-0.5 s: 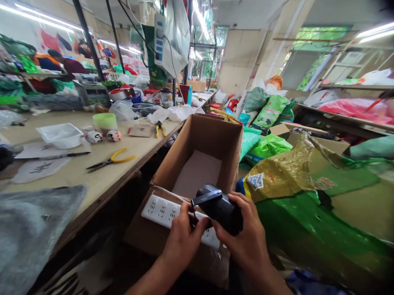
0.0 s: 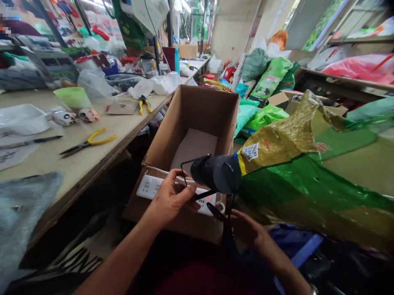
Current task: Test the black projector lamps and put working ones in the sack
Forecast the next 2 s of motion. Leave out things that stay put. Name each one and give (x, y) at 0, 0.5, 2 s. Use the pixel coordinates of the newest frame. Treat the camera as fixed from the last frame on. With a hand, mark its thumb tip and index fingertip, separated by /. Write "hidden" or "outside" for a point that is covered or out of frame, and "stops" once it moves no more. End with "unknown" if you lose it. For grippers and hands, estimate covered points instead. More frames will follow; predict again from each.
black projector lamp with cord: (215, 174) (215, 164) (185, 163)
left hand: (200, 186)/(188, 177) (196, 182)/(184, 173) (176, 172)/(170, 166)
right hand: (252, 236)/(230, 211) (209, 241)/(204, 232) (199, 203)/(199, 210)

